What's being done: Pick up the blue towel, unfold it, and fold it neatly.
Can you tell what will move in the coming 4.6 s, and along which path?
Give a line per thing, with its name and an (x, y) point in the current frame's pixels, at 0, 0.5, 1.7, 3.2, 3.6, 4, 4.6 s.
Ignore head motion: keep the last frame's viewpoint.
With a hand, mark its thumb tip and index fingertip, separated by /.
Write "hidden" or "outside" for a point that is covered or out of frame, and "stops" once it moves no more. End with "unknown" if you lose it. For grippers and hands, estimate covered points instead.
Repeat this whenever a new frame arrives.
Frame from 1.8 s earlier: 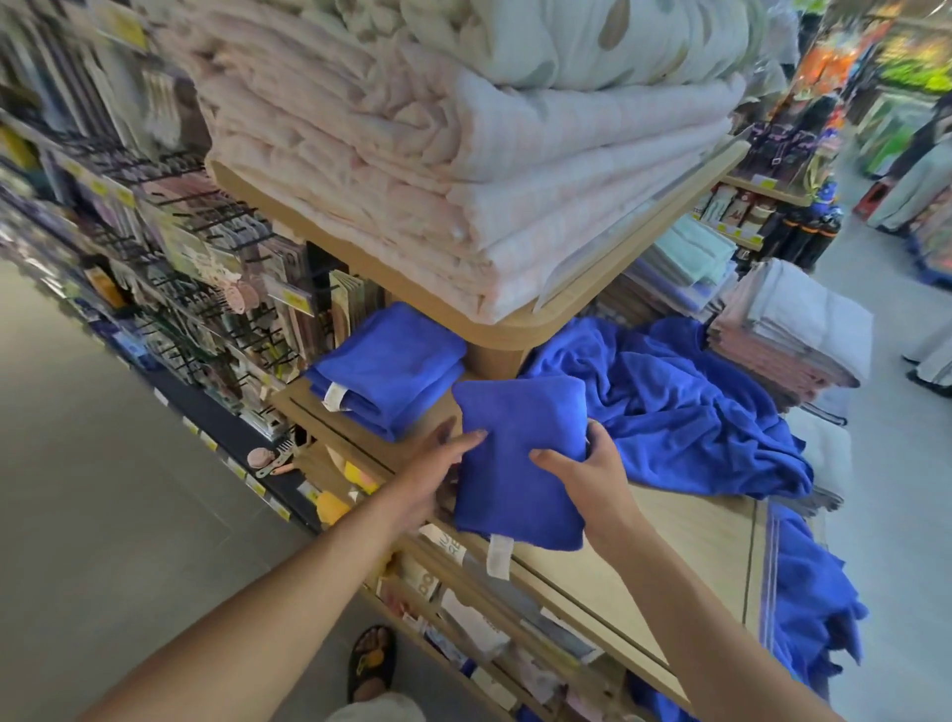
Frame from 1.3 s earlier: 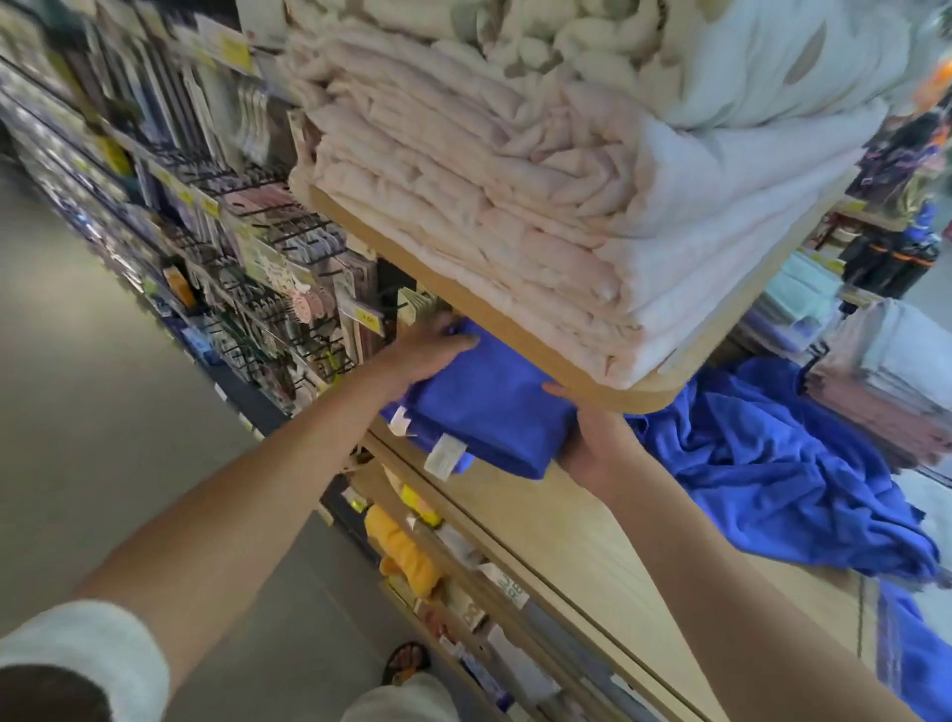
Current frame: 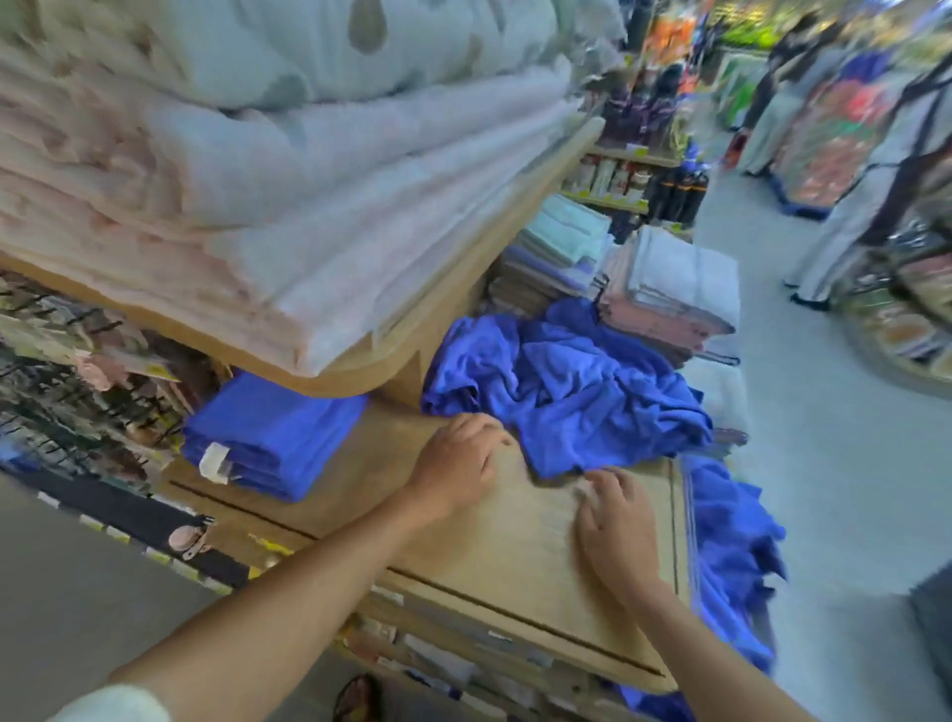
blue towel: (588, 399) (607, 409) (558, 481) (580, 508) (571, 521) (581, 516) (600, 524)
left hand: (486, 457)/(506, 443) (598, 402)/(595, 380) (491, 590)/(466, 590) (550, 589)/(545, 582) (483, 457)/(484, 460) (554, 396)/(560, 399) (590, 408)/(595, 411)
right hand: (590, 504)/(589, 486) (587, 506)/(586, 491) (560, 509)/(578, 473) (572, 615)/(561, 596) (571, 579)/(568, 582) (558, 599)/(573, 612) (565, 608)/(600, 625)

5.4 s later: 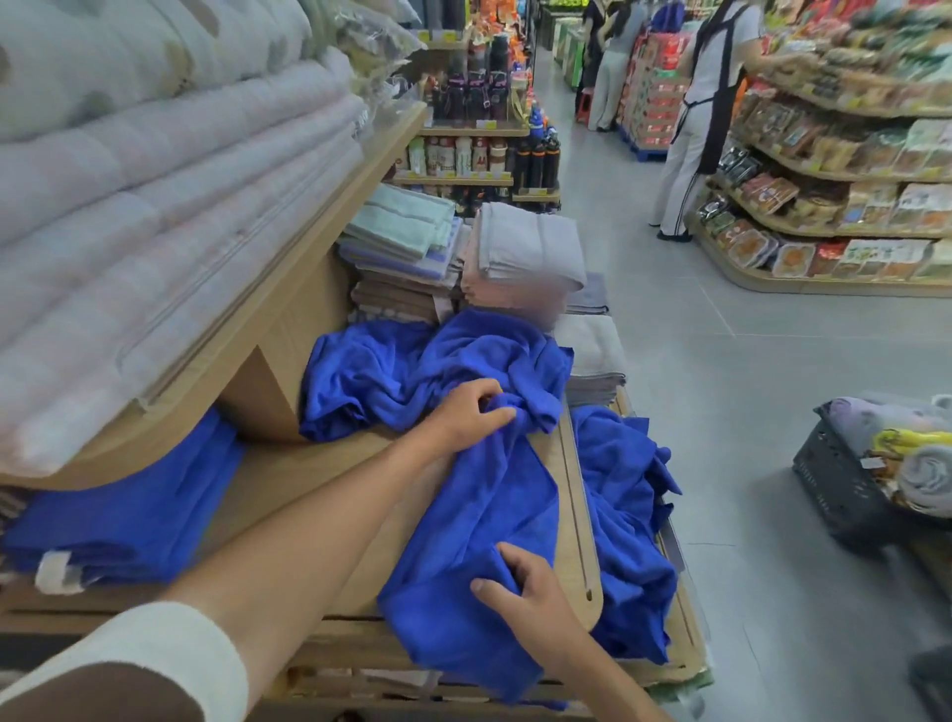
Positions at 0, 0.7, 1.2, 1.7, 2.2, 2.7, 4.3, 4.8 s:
blue towel: (483, 514) (456, 531) (453, 533) (452, 515) (430, 496) (438, 447) (429, 614) (409, 540)
left hand: (511, 412)/(488, 413) (368, 461)/(368, 424) (436, 411)/(403, 439) (417, 388)/(408, 429) (428, 344)/(439, 350) (418, 159)/(450, 181) (58, 513)/(113, 469) (234, 417)/(244, 412)
right hand: (475, 584)/(508, 592) (469, 581)/(487, 588) (470, 565)/(502, 592) (431, 427)/(415, 439) (426, 345)/(436, 349) (458, 225)/(490, 253) (638, 419)/(618, 396) (534, 404)/(537, 412)

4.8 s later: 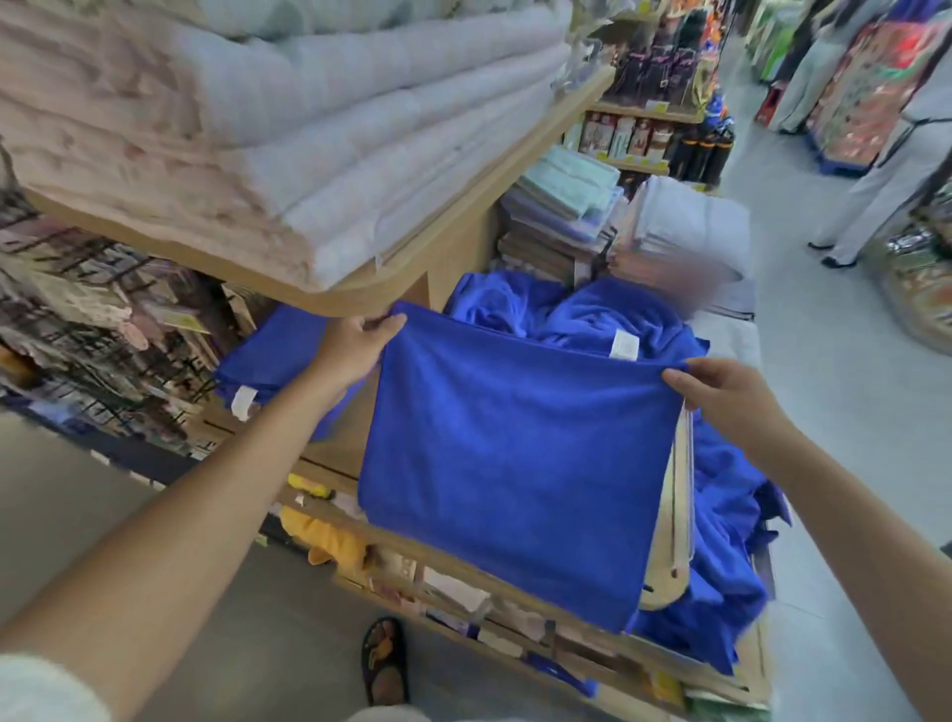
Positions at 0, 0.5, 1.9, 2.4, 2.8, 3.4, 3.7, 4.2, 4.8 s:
blue towel: (518, 462) (536, 411) (519, 454) (521, 451) (521, 451) (524, 453) (523, 450) (477, 429) (427, 442)
left hand: (400, 315)/(405, 315) (421, 281)/(416, 297) (466, 429)/(475, 404) (481, 432)/(484, 392) (479, 431)/(484, 392) (515, 461)/(512, 414) (515, 461)/(510, 413) (509, 459)/(510, 417) (385, 391)/(410, 391)
right hand: (668, 375)/(668, 384) (674, 316)/(674, 314) (525, 463)/(528, 438) (518, 436)/(544, 406) (585, 443)/(630, 421) (627, 473)/(641, 479) (612, 436)/(649, 456) (532, 374)/(553, 368) (413, 375)/(426, 376)

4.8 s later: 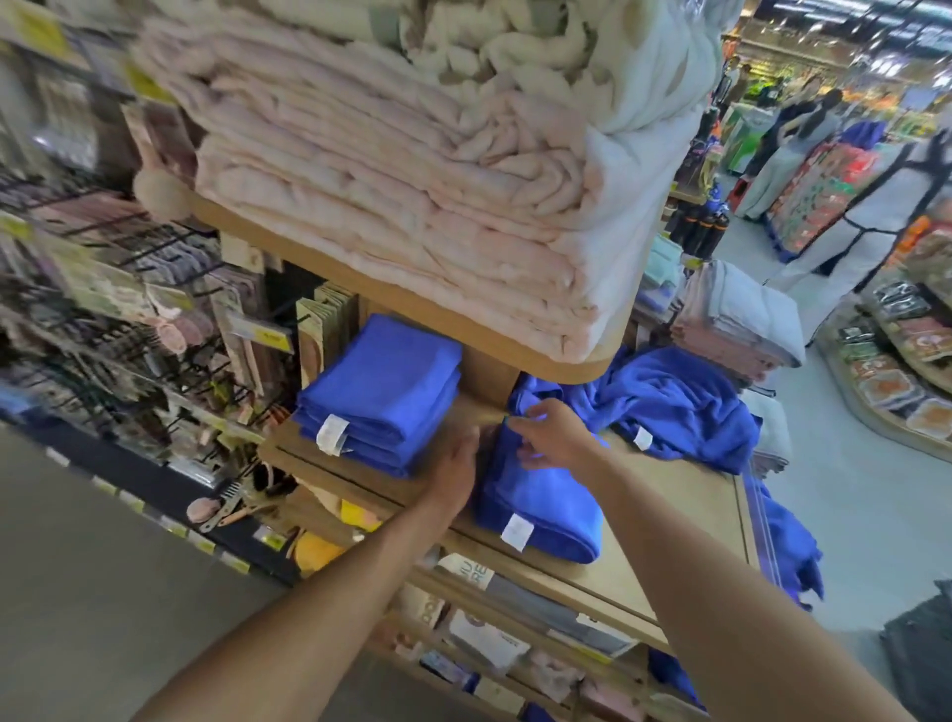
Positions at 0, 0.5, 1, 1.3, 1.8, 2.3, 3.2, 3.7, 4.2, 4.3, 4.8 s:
blue towel: (546, 499) (551, 483) (549, 484) (544, 466) (418, 386) (379, 361) (399, 376) stops
blue towel: (677, 405) (677, 405) (677, 405) (677, 405) (677, 405) (677, 405) (677, 405) (695, 407) (633, 501) (605, 524) (607, 526)
blue towel: (558, 396) (558, 396) (558, 396) (558, 396) (558, 396) (558, 396) (558, 396) (558, 396) (623, 394) (630, 414) (630, 414)
left hand: (477, 436)/(497, 437) (513, 465)/(495, 422) (518, 479)/(498, 416) (520, 441)/(516, 436) (396, 339)/(396, 329) (354, 342)/(342, 333) (618, 433)/(632, 417) (664, 372)/(662, 369) (618, 441)/(623, 470) (583, 466)/(584, 471) (556, 478)/(568, 469)
right hand: (511, 424)/(529, 428) (584, 467)/(606, 491) (556, 463)/(577, 456) (565, 452)/(584, 413) (465, 359)/(466, 351) (418, 355)/(412, 346) (665, 505)/(675, 490) (669, 498)/(675, 485) (727, 503)/(718, 492) (731, 506)/(716, 492) (696, 506)/(713, 493)

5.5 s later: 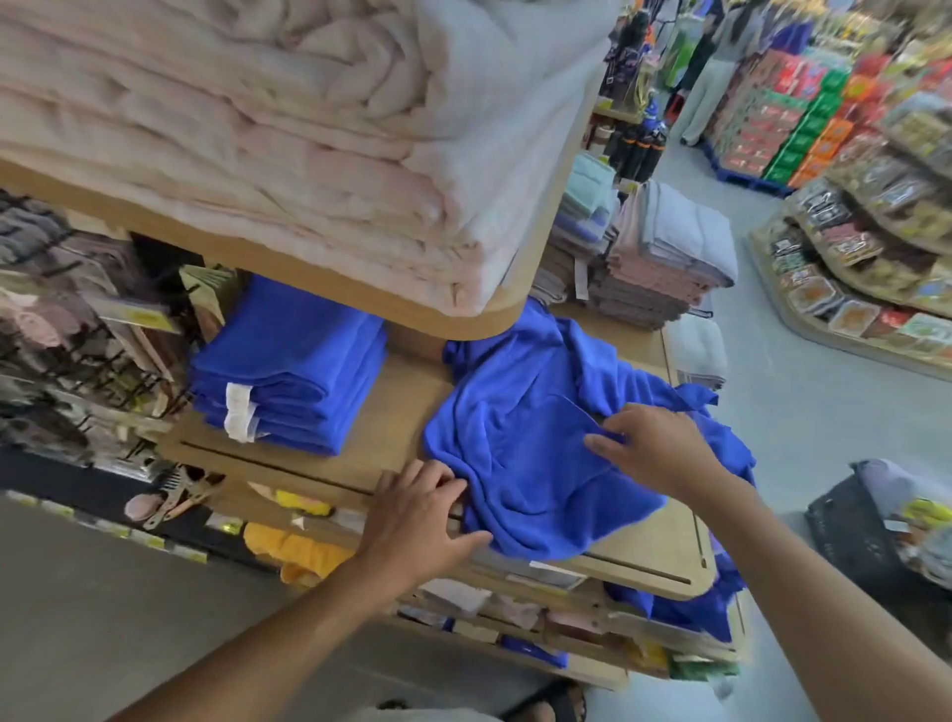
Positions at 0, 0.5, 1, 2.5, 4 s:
blue towel: (535, 462) (572, 471) (575, 491) (575, 541) (567, 544)
left hand: (488, 532)/(460, 494) (437, 417)/(448, 431) (478, 465)/(482, 468) (522, 485)/(501, 491) (560, 482)/(561, 496)
right hand: (588, 437)/(624, 458) (677, 388)/(659, 397) (499, 603)/(525, 558) (649, 547)/(629, 553) (591, 526)/(579, 513)

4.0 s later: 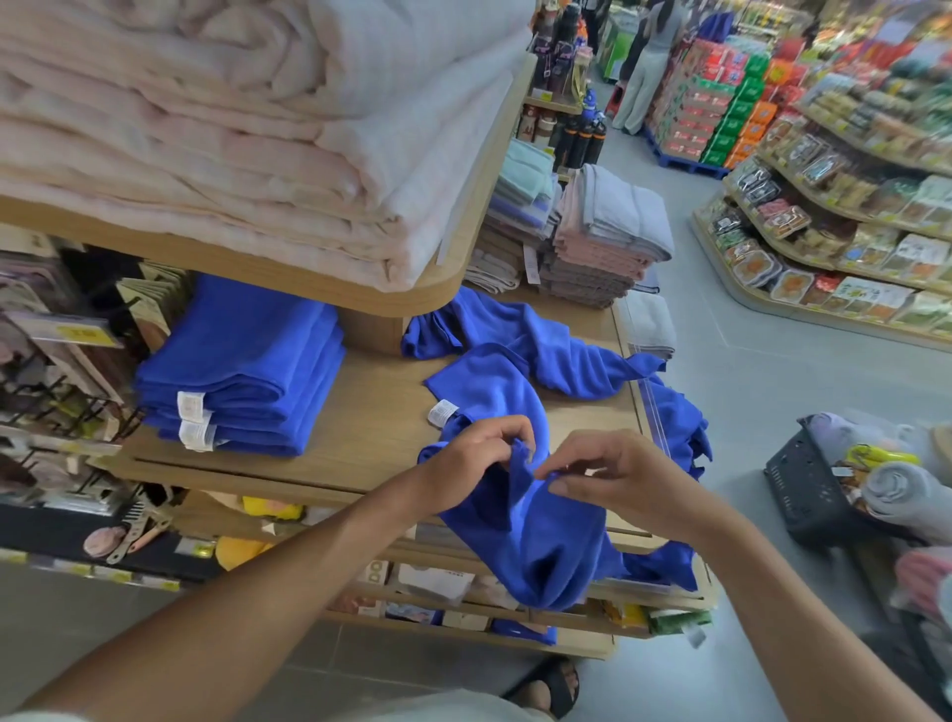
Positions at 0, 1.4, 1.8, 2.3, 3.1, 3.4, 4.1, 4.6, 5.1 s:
blue towel: (528, 506) (546, 474) (612, 420) (708, 327) (730, 252) (732, 322) (530, 546) (523, 446) (517, 457)
left hand: (517, 451)/(520, 464) (566, 335)/(564, 353) (727, 116)/(746, 151) outside outside outside (352, 459)/(354, 462) (386, 306)/(382, 310) (399, 440)/(399, 445)
right hand: (549, 487)/(535, 475) (550, 367)/(585, 366) (731, 213)/(712, 230) (923, 189)/(804, 240) outside outside (694, 520)/(690, 525) (655, 348)/(651, 344) (575, 471)/(572, 440)

